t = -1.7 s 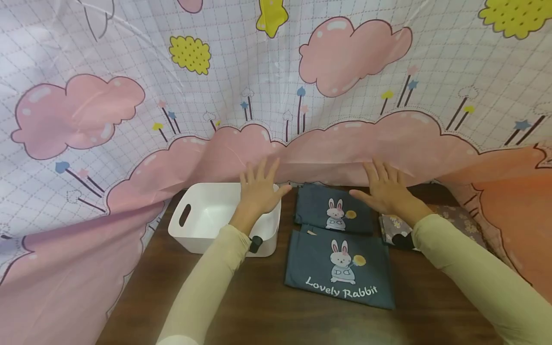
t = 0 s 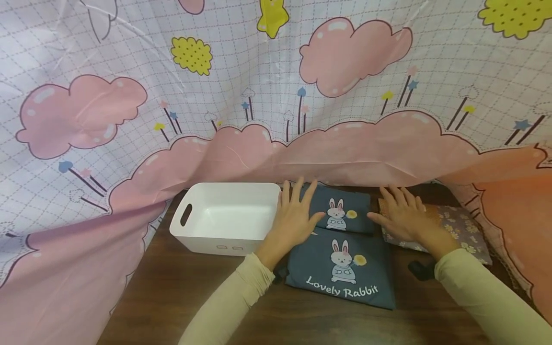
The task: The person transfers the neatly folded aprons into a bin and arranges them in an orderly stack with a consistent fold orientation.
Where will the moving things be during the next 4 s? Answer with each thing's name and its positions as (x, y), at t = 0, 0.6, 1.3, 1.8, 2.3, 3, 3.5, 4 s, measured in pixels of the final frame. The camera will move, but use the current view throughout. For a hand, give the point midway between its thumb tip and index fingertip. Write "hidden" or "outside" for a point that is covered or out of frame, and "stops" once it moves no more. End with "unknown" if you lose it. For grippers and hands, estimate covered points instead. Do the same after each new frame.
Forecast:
left hand: (323, 196) (325, 209) (320, 221) (312, 230) (310, 234) (306, 246) stops
right hand: (375, 198) (377, 208) (379, 223) (383, 235) (386, 246) (386, 260) stops

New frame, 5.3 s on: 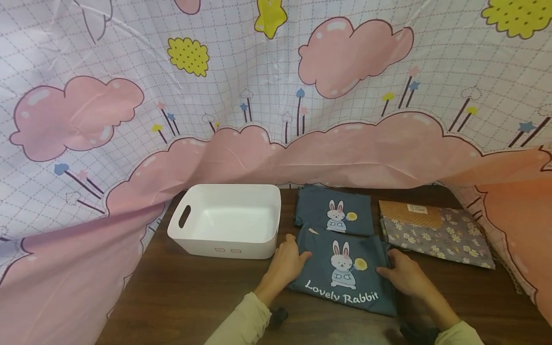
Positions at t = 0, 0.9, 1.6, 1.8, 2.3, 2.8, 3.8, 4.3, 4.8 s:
folded blue rabbit apron with Lovely Rabbit text: (342, 268) (351, 255) (357, 246) (356, 242) (343, 224) (330, 216) (300, 204) (282, 202) (264, 200)
left hand: (305, 245) (307, 235) (309, 226) (308, 222) (295, 207) (283, 202) (255, 194) (237, 191) (219, 188)
right hand: (385, 259) (396, 246) (404, 230) (404, 226) (391, 209) (379, 199) (348, 189) (331, 189) (312, 189)

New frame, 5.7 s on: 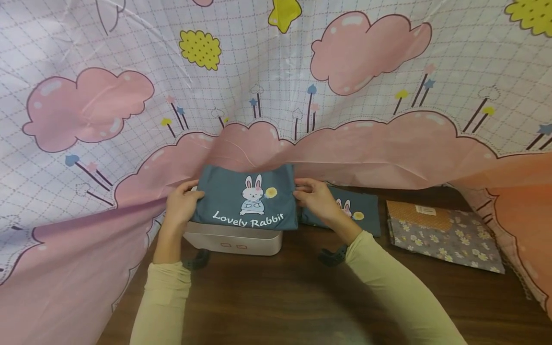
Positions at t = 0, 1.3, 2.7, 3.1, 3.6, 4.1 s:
folded blue rabbit apron with Lovely Rabbit text: (250, 197) (235, 204) (235, 212) (237, 223) stops
left hand: (207, 185) (195, 192) (197, 197) (196, 197) (206, 193) (223, 189)
right hand: (297, 186) (280, 195) (278, 200) (278, 199) (285, 192) (299, 185)

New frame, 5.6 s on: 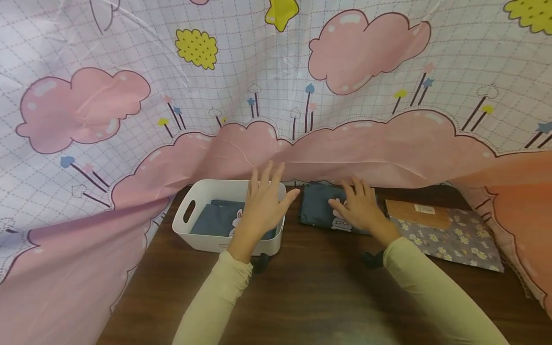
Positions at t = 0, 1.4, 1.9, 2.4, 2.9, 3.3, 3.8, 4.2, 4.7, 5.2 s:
left hand: (295, 176) (332, 193) (329, 197) (324, 204) (319, 207) (316, 208) (309, 205) stops
right hand: (339, 189) (365, 200) (369, 207) (368, 214) (368, 218) (369, 217) (369, 213) stops

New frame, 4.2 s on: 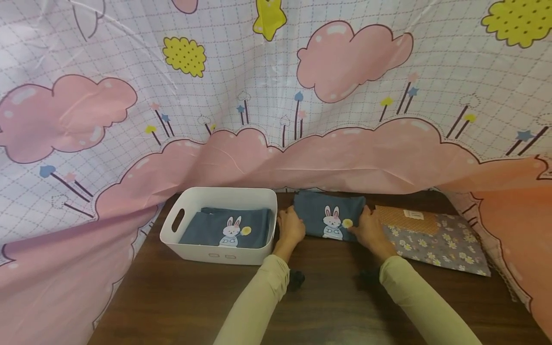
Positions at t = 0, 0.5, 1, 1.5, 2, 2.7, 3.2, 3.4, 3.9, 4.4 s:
folded blue rabbit apron: (329, 216) (329, 216) (329, 217) (330, 220) (334, 222) (339, 220) (343, 221) (345, 218) (346, 213) (341, 205)
left hand: (300, 212) (300, 212) (299, 214) (299, 215) (303, 212) (306, 210) (310, 208) (312, 205) (311, 199) (303, 195)
right hand: (360, 216) (360, 216) (360, 217) (361, 214) (365, 213) (375, 208) (379, 207) (382, 204) (382, 196) (383, 189)

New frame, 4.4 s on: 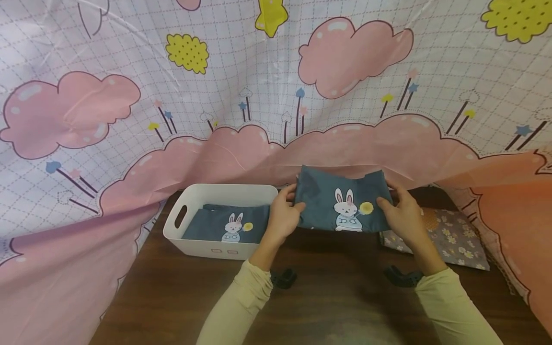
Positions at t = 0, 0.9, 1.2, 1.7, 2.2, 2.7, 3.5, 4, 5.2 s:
folded blue rabbit apron: (342, 201) (324, 200) (317, 200) (303, 200) (288, 202) (274, 203) (254, 205) (241, 208) (229, 214)
left hand: (304, 192) (286, 189) (278, 189) (264, 191) (249, 193) (236, 195) (217, 197) (205, 199) (193, 205)
right hand: (384, 185) (371, 188) (362, 188) (348, 188) (332, 191) (317, 192) (296, 195) (284, 198) (270, 205)

